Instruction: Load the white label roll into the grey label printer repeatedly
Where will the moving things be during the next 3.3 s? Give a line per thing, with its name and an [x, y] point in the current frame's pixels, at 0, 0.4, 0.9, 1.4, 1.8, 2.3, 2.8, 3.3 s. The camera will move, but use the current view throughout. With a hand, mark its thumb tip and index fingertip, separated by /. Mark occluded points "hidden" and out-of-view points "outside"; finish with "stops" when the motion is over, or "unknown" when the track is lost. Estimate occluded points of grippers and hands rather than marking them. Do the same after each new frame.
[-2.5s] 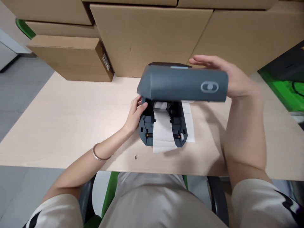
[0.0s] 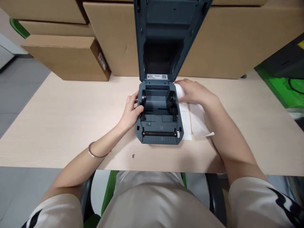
large white label roll: [181, 91] [205, 97] [163, 97] [160, 97] [159, 101] stops
left hand: [141, 110]/[142, 91] [142, 108]/[141, 91] [141, 108]/[142, 90] [142, 108]/[142, 90] [141, 108]/[142, 90] [143, 107]/[142, 91] [140, 100]/[144, 90] [133, 94]/[144, 89]
right hand: [176, 100]/[172, 87] [200, 112]/[187, 92] [164, 112]/[150, 90] [156, 104]/[150, 85] [152, 138]/[150, 113] [150, 160]/[148, 128] [155, 146]/[152, 125] [194, 60]/[181, 43]

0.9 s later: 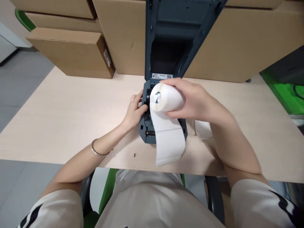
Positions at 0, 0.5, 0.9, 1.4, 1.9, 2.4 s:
left hand: [145, 107]/[146, 89] [146, 107]/[146, 89] [145, 107]/[146, 89] [147, 106]/[146, 90] [145, 99]/[148, 89] [138, 92]/[149, 89]
right hand: [168, 113]/[156, 89] [160, 104]/[154, 84] [156, 138]/[154, 113] [152, 159]/[151, 127] [160, 147]/[156, 125] [202, 60]/[189, 43]

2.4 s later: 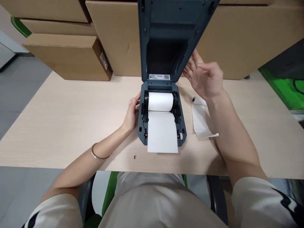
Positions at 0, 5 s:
left hand: [135, 95]/[146, 90] [148, 109]/[143, 90]

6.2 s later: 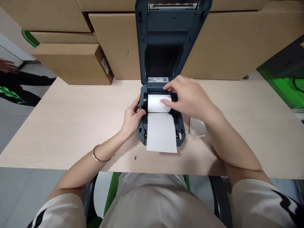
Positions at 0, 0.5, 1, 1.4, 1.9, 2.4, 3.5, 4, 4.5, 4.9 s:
large white label roll: [160, 103] [160, 102] [205, 85] [184, 93] stops
small white paper roll: [198, 102] [198, 102] [200, 100] [202, 98] [203, 97] [169, 96] [158, 102] [158, 107] stops
left hand: [145, 112]/[145, 93] [144, 112]/[144, 94] [145, 112]/[146, 93] [144, 112]/[144, 93] [145, 112]/[144, 93] [145, 112]/[145, 93] [147, 112]/[144, 94] [150, 110]/[144, 94] [139, 98]/[147, 92] [132, 96]/[144, 93]
right hand: [164, 98]/[165, 90] [160, 109]/[156, 95] [199, 98]/[199, 77] [181, 102]/[180, 87] [201, 100]/[200, 98] [167, 102]/[162, 98] [168, 139]/[153, 137] [157, 154]/[155, 139] [189, 59]/[169, 59] [204, 48]/[176, 62]

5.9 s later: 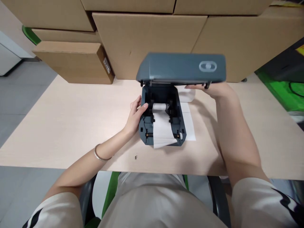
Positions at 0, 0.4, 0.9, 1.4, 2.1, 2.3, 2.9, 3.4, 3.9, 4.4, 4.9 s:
large white label roll: [185, 94] [185, 94] [185, 94] [185, 94] [185, 94] [185, 94] [180, 103] [161, 99] [161, 101] stops
small white paper roll: [160, 107] [160, 107] [162, 108] [185, 93] hidden hidden hidden [203, 104] stops
left hand: [147, 102]/[146, 95] [152, 108]/[146, 96] [146, 109]/[149, 96] [146, 110]/[150, 97] [146, 110]/[149, 96] [146, 109]/[149, 96] [146, 109]/[148, 96] [145, 110]/[148, 96] [145, 109]/[148, 97] [145, 103]/[148, 96] [137, 98]/[147, 96]
right hand: [183, 85]/[182, 76] [179, 72]/[176, 69] [156, 107]/[150, 103] [181, 103]/[179, 93] [190, 104]/[189, 83] [184, 103]/[177, 93] [182, 119]/[168, 95] [162, 106]/[154, 92] [154, 156]/[147, 128] [166, 144]/[157, 124] [199, 60]/[182, 50]

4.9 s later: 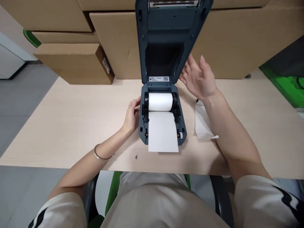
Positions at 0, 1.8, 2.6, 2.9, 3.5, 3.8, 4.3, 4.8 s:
right hand: [198, 57]/[181, 47] [183, 113]/[170, 74] [179, 103]/[168, 71] [186, 59]/[167, 74] [192, 48]/[177, 76] [208, 41]/[179, 75] [199, 48]/[177, 69] [182, 63]/[185, 58]

